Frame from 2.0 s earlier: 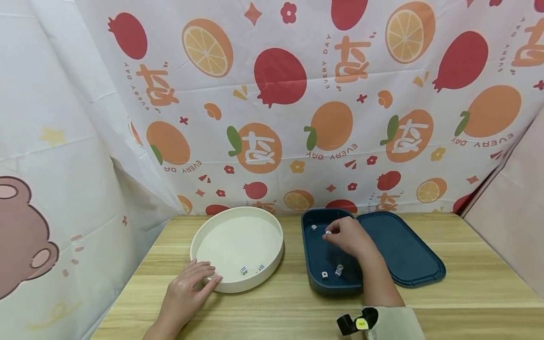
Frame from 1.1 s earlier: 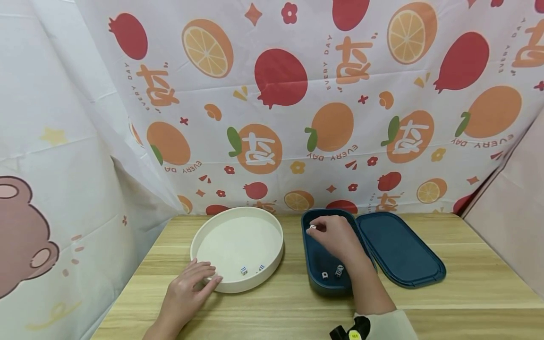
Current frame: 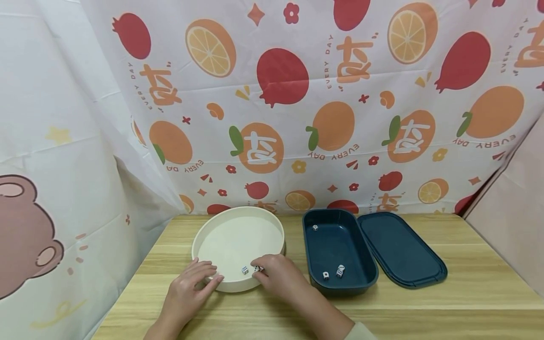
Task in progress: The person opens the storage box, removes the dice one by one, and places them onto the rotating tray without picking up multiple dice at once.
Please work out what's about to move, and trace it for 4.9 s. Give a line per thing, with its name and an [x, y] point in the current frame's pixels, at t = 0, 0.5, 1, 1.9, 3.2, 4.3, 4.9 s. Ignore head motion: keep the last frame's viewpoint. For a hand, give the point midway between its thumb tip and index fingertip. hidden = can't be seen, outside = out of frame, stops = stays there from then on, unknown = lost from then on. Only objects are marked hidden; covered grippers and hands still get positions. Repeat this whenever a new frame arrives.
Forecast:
small white die: [257, 268] [256, 268] [253, 268] [253, 269] [235, 272] stops
right hand: [236, 273] [235, 270] [234, 270] [234, 272] [240, 263] [300, 239] [298, 251]

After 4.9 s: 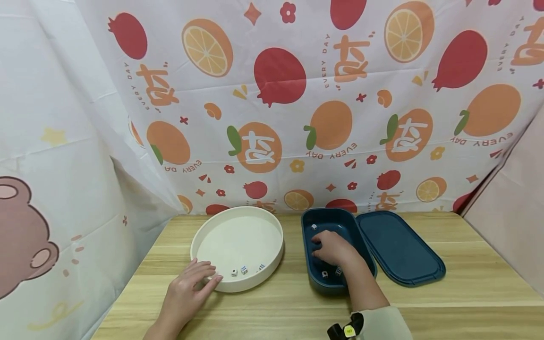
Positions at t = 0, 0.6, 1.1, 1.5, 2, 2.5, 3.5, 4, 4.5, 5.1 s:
small white die: [337, 272] [337, 272] [337, 272] [337, 272] [336, 272] [334, 269] [331, 263] [329, 257] [326, 248] [322, 241]
right hand: [297, 250] [294, 260] [308, 252] [310, 262] [318, 268] [316, 265] [317, 268] [316, 261] [311, 252] [306, 244]

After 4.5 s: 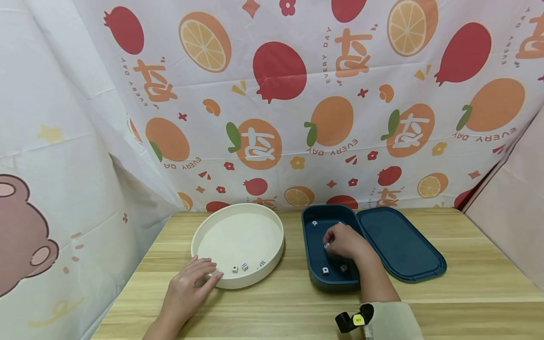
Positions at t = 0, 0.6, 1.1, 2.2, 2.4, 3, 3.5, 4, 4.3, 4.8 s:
small white die: [326, 246] [323, 238] [320, 232] [292, 229] [285, 234] [265, 258] [264, 255] stops
right hand: [312, 249] [307, 241] [303, 235] [275, 232] [266, 236] [246, 259] stops

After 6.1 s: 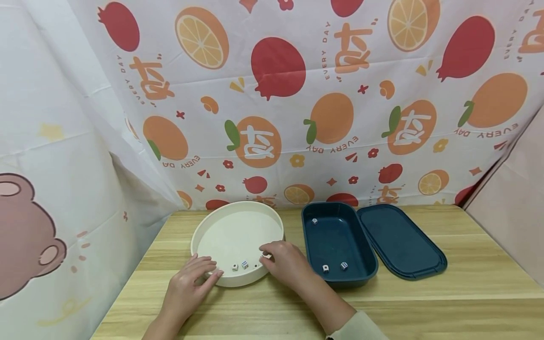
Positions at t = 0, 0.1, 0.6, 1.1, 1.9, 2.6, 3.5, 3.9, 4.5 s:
small white die: [343, 264] [343, 264] [343, 264] [343, 264] [343, 264] [343, 264] hidden hidden [331, 260]
right hand: [245, 256] [244, 256] [249, 250] [271, 232] [299, 238] [306, 257] [315, 264] stops

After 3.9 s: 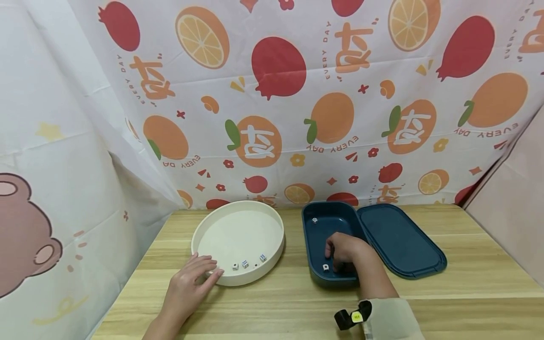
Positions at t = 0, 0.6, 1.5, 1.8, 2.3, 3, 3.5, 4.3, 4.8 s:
small white die: hidden [331, 259] [329, 255] [327, 248] [321, 238] [311, 220] [293, 224] [265, 252] [263, 253]
right hand: [317, 265] [316, 263] [314, 259] [312, 253] [305, 243] [294, 222] [276, 226] [248, 254] [245, 255]

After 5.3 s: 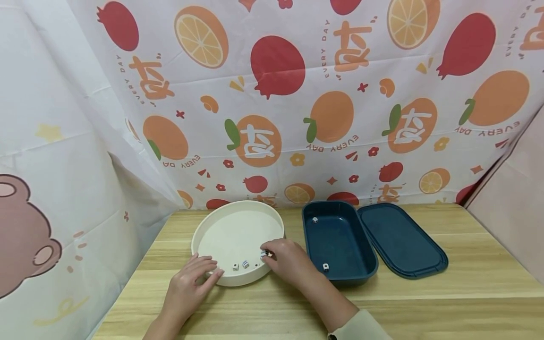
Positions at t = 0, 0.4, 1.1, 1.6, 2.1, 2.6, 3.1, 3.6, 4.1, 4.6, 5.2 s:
small white die: [264, 252] [263, 253] [263, 252] [242, 252] stops
small white die: [326, 266] [326, 266] [326, 266] [326, 266] [326, 266] [326, 266] [324, 266] [323, 259] [321, 241] [316, 226] [300, 223]
right hand: [245, 255] [245, 254] [245, 254] [245, 255] [263, 243] [309, 256] [309, 268] [309, 261] [305, 245] [299, 228] [283, 225]

